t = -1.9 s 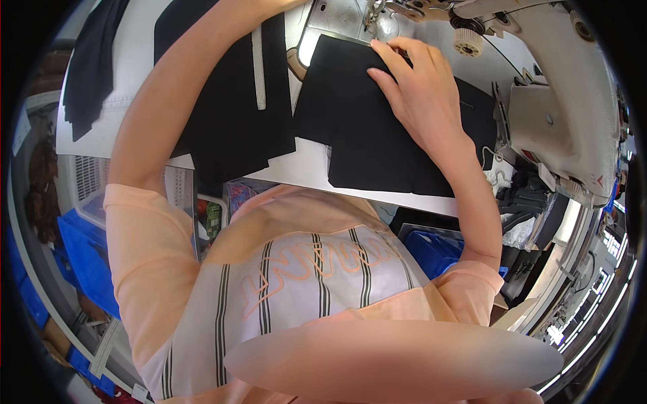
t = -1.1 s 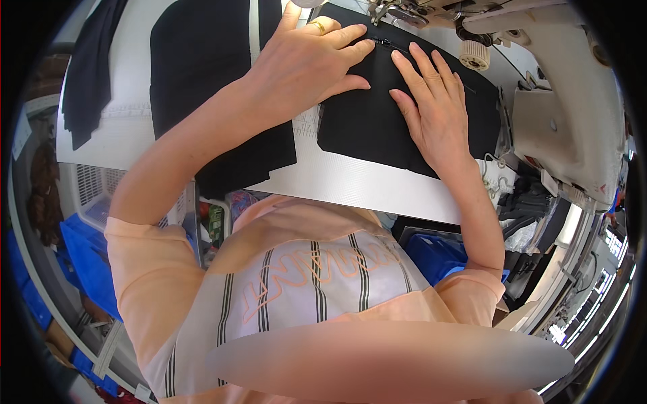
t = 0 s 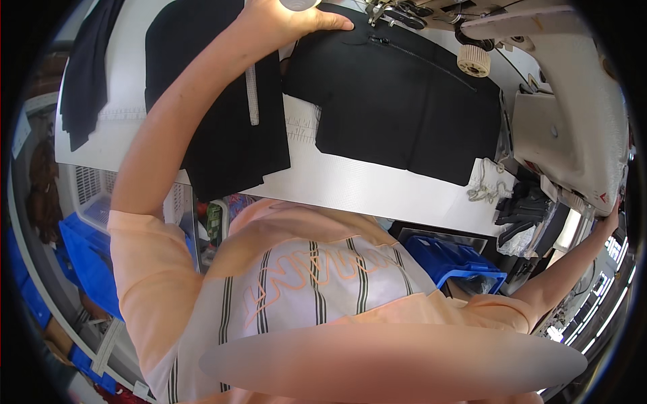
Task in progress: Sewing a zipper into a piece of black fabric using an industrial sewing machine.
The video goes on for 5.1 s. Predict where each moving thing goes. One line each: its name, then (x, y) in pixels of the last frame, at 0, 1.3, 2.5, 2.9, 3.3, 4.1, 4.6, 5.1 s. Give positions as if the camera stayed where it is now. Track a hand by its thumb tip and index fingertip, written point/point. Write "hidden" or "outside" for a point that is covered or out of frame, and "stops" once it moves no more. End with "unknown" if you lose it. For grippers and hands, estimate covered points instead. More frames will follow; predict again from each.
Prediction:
black fabric panel with sewn-in zipper: (396, 99) (396, 92) (403, 93) (407, 96) (404, 94) stops
left hand: (345, 21)/outside (348, 14)/(329, 3) (350, 83)/(364, 44) (355, 83)/(369, 45) (350, 78)/(367, 44) (351, 76)/(369, 44) (352, 72)/(370, 40) (353, 71)/(370, 40)
right hand: (617, 195)/(611, 193) (613, 208)/(610, 200) (621, 190)/(620, 188) (617, 189)/(615, 186) (620, 190)/(619, 187) (621, 197)/(619, 194) (618, 192)/(615, 188) (613, 191)/(610, 187)

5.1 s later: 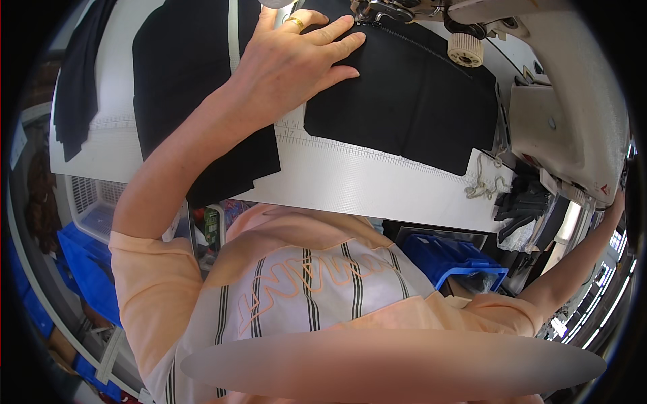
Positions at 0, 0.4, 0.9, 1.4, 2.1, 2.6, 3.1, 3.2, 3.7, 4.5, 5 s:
right hand: (616, 187)/(613, 182) (606, 198)/(606, 188) (613, 205)/(608, 195) (608, 211)/(607, 198) (605, 213)/(606, 197) (613, 215)/(613, 200) (615, 204)/(613, 195) (614, 205)/(613, 195) (614, 208)/(612, 196) (615, 209)/(612, 196) (600, 213)/(601, 194)

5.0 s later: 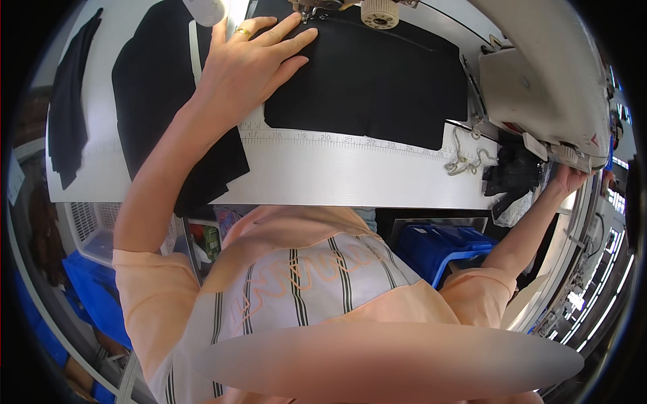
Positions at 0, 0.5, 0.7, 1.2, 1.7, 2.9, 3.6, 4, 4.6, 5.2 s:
black fabric panel with sewn-in zipper: (364, 73) (366, 72) (367, 76) (365, 75) (338, 190) (337, 187) (335, 183) (327, 108) (324, 98) (325, 99)
metal thread snips: (472, 86) (472, 86) (472, 86) (472, 86) (472, 86) (344, 65) (455, 97) stops
left hand: (298, 58)/(311, 31) (299, 59)/(313, 32) (299, 64)/(313, 36) (295, 60)/(311, 35) (332, 229)/(359, 205) (337, 232)/(361, 204) (322, 144)/(319, 125) (262, 57)/(263, 60) (261, 38)/(258, 36) (263, 46)/(259, 36)
right hand: (595, 170)/(593, 152) (592, 174)/(589, 162) (602, 200)/(599, 185) (419, 46)/(433, 44) (385, 245)/(377, 244) (348, 86)/(349, 66) (378, 201)/(400, 162) (367, 64)/(376, 58) (366, 26)/(404, 47) (366, 27)/(405, 48)

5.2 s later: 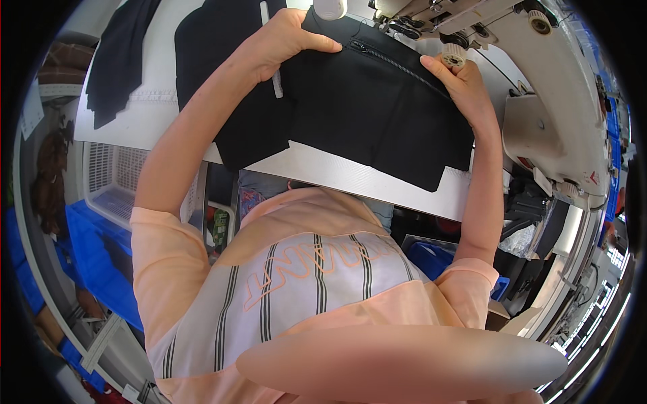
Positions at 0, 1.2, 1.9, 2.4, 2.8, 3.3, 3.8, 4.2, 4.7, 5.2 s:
black fabric panel with sewn-in zipper: (376, 107) (337, 146) (116, 287) (127, 291) hidden hidden hidden hidden hidden hidden
stack of black slotted fabric panels: (217, 66) (217, 66) (217, 66) (217, 66) (241, 37) (256, 18) stops
left hand: (342, 49)/(337, 40) (239, 91)/(241, 75) (106, 275)/(102, 262) (150, 179)/(124, 160) (239, 105)/(246, 71) (207, 74)/(219, 50) (202, 58)/(208, 37) (204, 58)/(206, 38) (207, 63)/(209, 43) (201, 65)/(206, 45)
right hand: (423, 56)/(450, 79) (447, 122)/(436, 114) (434, 102)/(425, 94) (482, 145)/(490, 132) (487, 160)/(499, 161) (551, 216)/(551, 220) (546, 219)/(551, 220) (539, 214)/(544, 216) (556, 222)/(556, 227) (558, 217)/(560, 221)

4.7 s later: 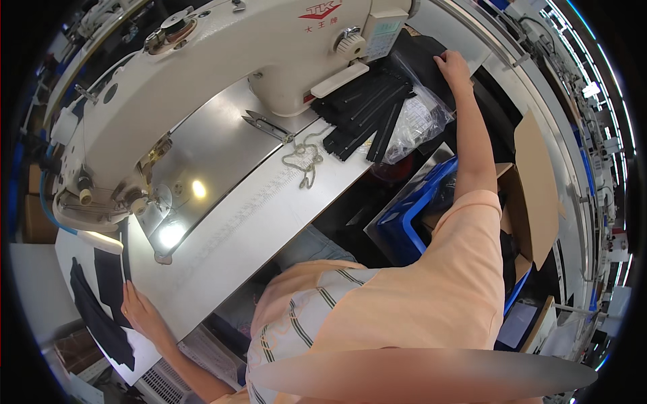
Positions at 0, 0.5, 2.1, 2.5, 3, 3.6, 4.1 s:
rectangular black fabric strip: (430, 59) (424, 65) (206, 256) (208, 258) (218, 251) (208, 255) (216, 251)
left hand: (136, 292)/(127, 282) (136, 296)/(128, 284) (190, 295)/(187, 287) (193, 294)/(188, 282) (217, 302)/(198, 288) (186, 257)/(174, 237) (193, 252)/(185, 236)
right hand: (436, 54)/(442, 55) (433, 49)/(440, 48) (251, 233)/(244, 231) (250, 226)/(233, 223) (280, 254)/(261, 234) (409, 90)/(399, 82) (269, 238)/(235, 242)

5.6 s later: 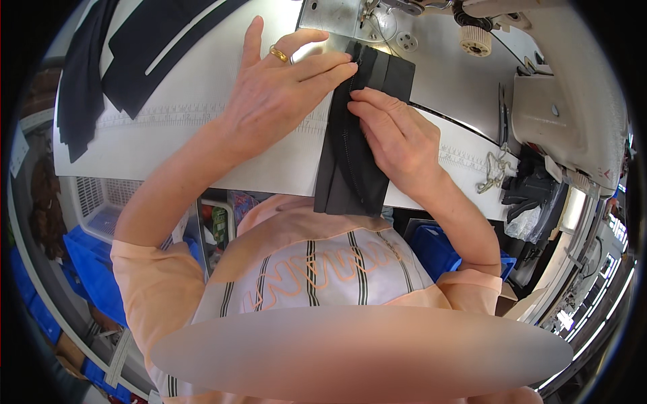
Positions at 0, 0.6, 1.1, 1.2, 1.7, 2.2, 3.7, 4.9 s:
rectangular black fabric strip: (364, 136) (364, 132) (369, 121) (369, 124) (377, 117) (373, 122) stops
loose black zipper: (347, 131) (344, 128) (344, 117) stops
left hand: (316, 81)/(348, 68) (315, 85)/(343, 67) (332, 75)/(347, 59) (335, 77)/(347, 61) (342, 59)/(357, 41) (348, 64)/(356, 44) (345, 116)/(356, 52) (328, 38)/(334, 17)
right hand: (364, 122)/(358, 105) (362, 124)/(358, 106) (345, 193)/(331, 172) (342, 197)/(330, 181) (348, 184)/(346, 173) (345, 192)/(345, 187) (369, 86)/(377, 58) (366, 89)/(376, 65)

